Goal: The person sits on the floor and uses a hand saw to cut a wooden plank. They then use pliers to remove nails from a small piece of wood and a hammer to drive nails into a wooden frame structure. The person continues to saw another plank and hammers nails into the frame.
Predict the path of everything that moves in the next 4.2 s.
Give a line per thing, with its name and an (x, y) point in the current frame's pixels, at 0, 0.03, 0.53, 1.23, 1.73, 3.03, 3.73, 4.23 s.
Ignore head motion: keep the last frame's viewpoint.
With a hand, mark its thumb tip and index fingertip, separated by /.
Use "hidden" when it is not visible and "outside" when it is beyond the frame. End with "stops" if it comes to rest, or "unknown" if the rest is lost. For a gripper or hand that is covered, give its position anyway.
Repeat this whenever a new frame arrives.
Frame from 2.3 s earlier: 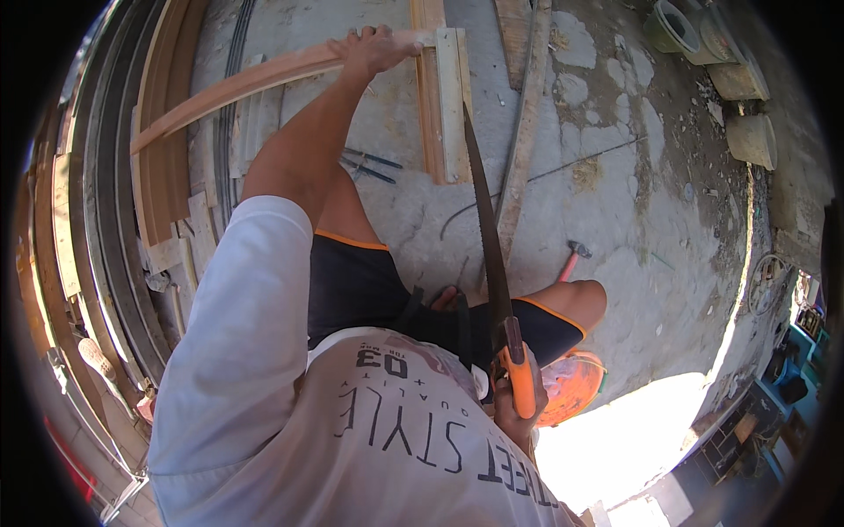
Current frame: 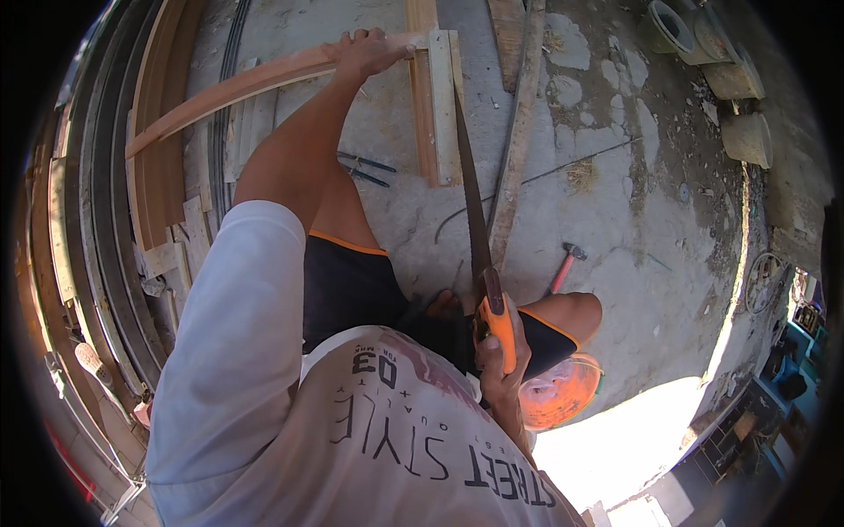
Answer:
hand saw with orange handle: (481, 250) (484, 270) (489, 281) (485, 258) (483, 257) (474, 191) (480, 273) (481, 272)
right hand: (495, 338)/(500, 303) (498, 362)/(504, 324) (505, 371)/(513, 331) (502, 342)/(507, 308) (498, 346)/(505, 312) (487, 255)/(483, 234) (494, 359)/(501, 322) (497, 365)/(507, 323)

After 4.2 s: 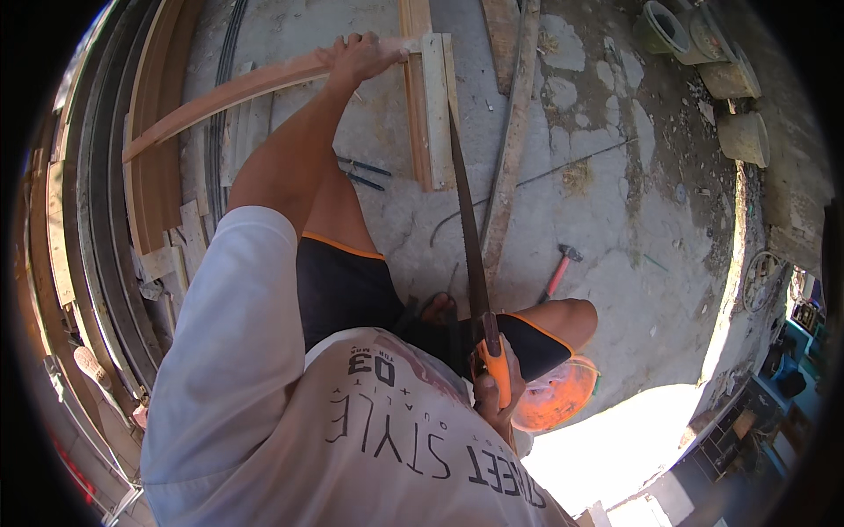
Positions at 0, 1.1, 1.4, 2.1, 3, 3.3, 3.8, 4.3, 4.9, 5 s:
hand saw with orange handle: (476, 277) (483, 277) (476, 257) (487, 283) (485, 302) (474, 215) (470, 222) (475, 229) (470, 230) (474, 283)
right hand: (491, 369)/(502, 327) (495, 365)/(510, 326) (484, 338)/(497, 302) (505, 379)/(517, 338) (504, 395)/(513, 354) (489, 288)/(492, 261) (484, 298)/(488, 266) (482, 305)/(485, 279) (480, 311)/(488, 277) (486, 381)/(497, 342)

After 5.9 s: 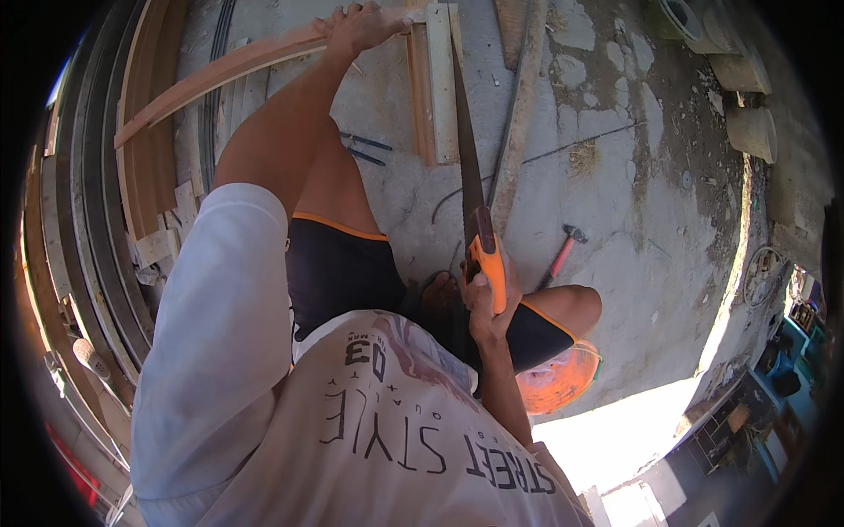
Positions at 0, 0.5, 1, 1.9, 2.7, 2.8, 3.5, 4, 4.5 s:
hand saw with orange handle: (473, 195) (471, 183) (491, 204) (484, 214) (528, 299) (524, 280) (471, 182) stops
left hand: (407, 35)/(375, 16) (409, 27)/(374, 9) (411, 40)/(376, 18) (400, 30)/(367, 12) (383, 21)/(348, 4) stops
right hand: (482, 278)/(487, 248) (482, 268)/(489, 234) (514, 275)/(514, 256) (485, 294)/(500, 255) (485, 386)/(508, 341) (482, 364)/(509, 319) (463, 254)/(483, 213) (457, 263)/(476, 222) (455, 259)/(476, 217)

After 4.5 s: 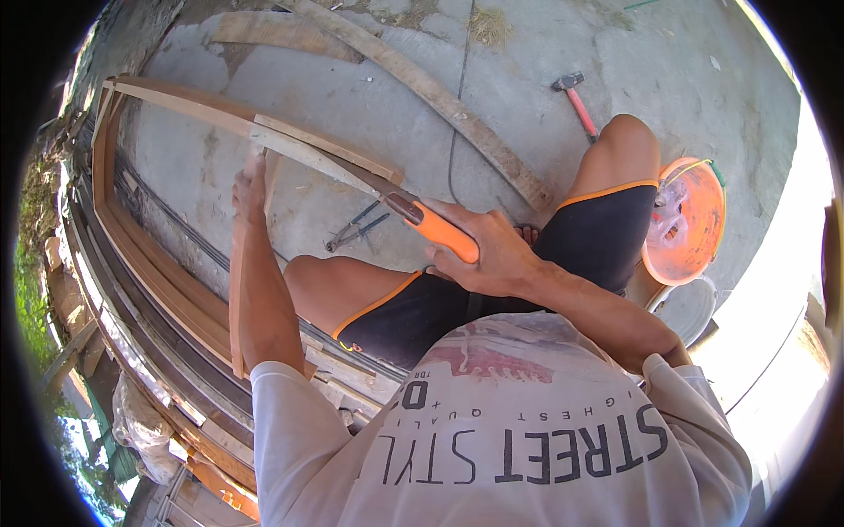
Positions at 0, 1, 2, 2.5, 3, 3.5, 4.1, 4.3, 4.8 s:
hand saw with orange handle: (389, 195) (427, 214) (424, 210) (459, 64) (462, 98) (462, 110) stops
blue-handled pincer pliers: (356, 228) (356, 228) (356, 228) (356, 228) (356, 228) (344, 239) (351, 247) (361, 258) (286, 175)
left hand: (260, 159)/(240, 172) (264, 163)/(243, 177) (266, 159)/(243, 175) (271, 156)/(254, 173) (242, 171)/(229, 172) (344, 320)/(338, 313) (212, 249)/(195, 254) (215, 240)/(201, 249) (219, 236)/(222, 239)
right hand: (442, 256)/(429, 205) (486, 302)/(473, 239) (488, 268)/(470, 216) (539, 113)/(503, 73) (537, 165)/(517, 141) (390, 223)/(375, 208) (377, 240)/(378, 226) (392, 250)/(388, 237) (342, 134)/(313, 128)

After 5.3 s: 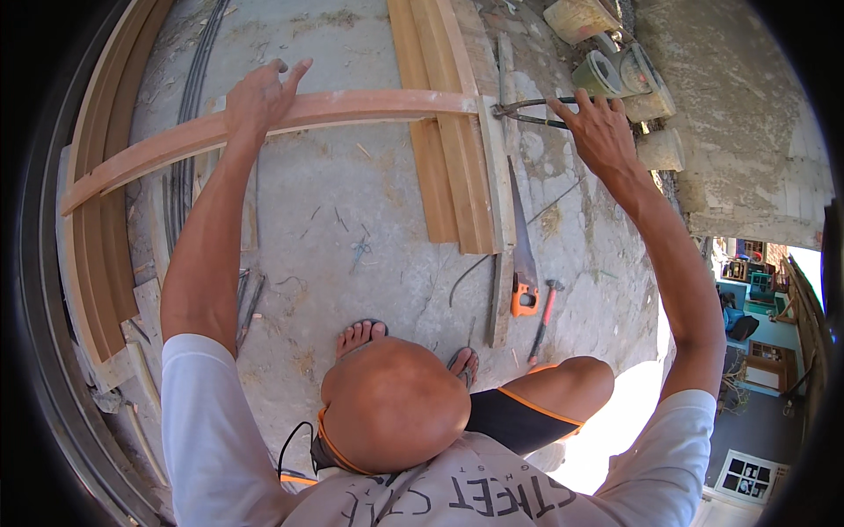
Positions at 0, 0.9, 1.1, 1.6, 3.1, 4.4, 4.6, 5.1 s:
blue-handled pincer pliers: (534, 111) (528, 109) (524, 113) (542, 117) (564, 262) (497, 298) (457, 314) (439, 272)
short pale wooden batten: (497, 174) (497, 174) (497, 174) (497, 174) (439, 241) (434, 261) (431, 257) (432, 249)
left hand: (308, 65)/(278, 71) (310, 63)/(280, 72) (308, 64)/(277, 73) (311, 63)/(277, 77) (395, 271)/(390, 234) (414, 299)/(404, 282) (409, 297)/(403, 281) (400, 285)/(394, 272)
right hand: (581, 119)/(556, 99) (574, 106)/(576, 104) (569, 116)/(569, 113) (589, 126)/(589, 119) (558, 303)/(547, 314) (494, 339)/(492, 320) (454, 343)/(448, 340) (434, 302)/(424, 312)

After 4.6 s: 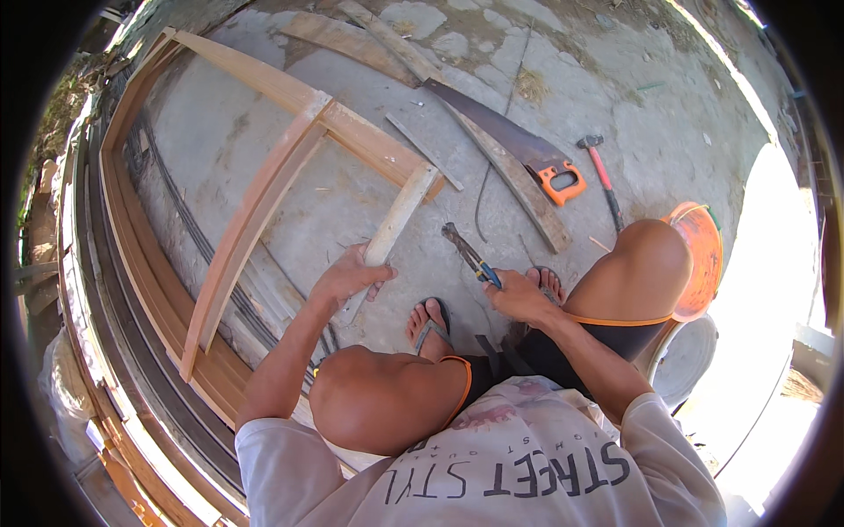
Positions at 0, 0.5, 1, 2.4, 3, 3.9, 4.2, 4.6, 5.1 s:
blue-handled pincer pliers: (470, 254) (432, 229) (408, 218) (428, 256) (439, 272) (388, 284) (388, 291) (398, 290) (383, 291)
short pale wooden batten: (389, 235) (385, 228) (380, 226) (344, 248) (364, 263) (362, 255) (362, 260) (364, 262) (367, 256)
left hand: (396, 277)/(390, 266) (384, 273)/(380, 265) (378, 271)/(376, 262) (356, 276)/(347, 266) (353, 278)/(381, 261) (342, 263)/(367, 251) (343, 267)/(366, 254) (344, 271)/(363, 260) (346, 262)/(366, 253)
right hand: (484, 283)/(485, 280) (446, 257)/(451, 268) (439, 256)/(447, 260) (449, 286)/(445, 277) (484, 303)/(459, 281) (412, 316)/(405, 303) (413, 318)/(406, 302) (420, 314)/(414, 300) (400, 320)/(393, 313)

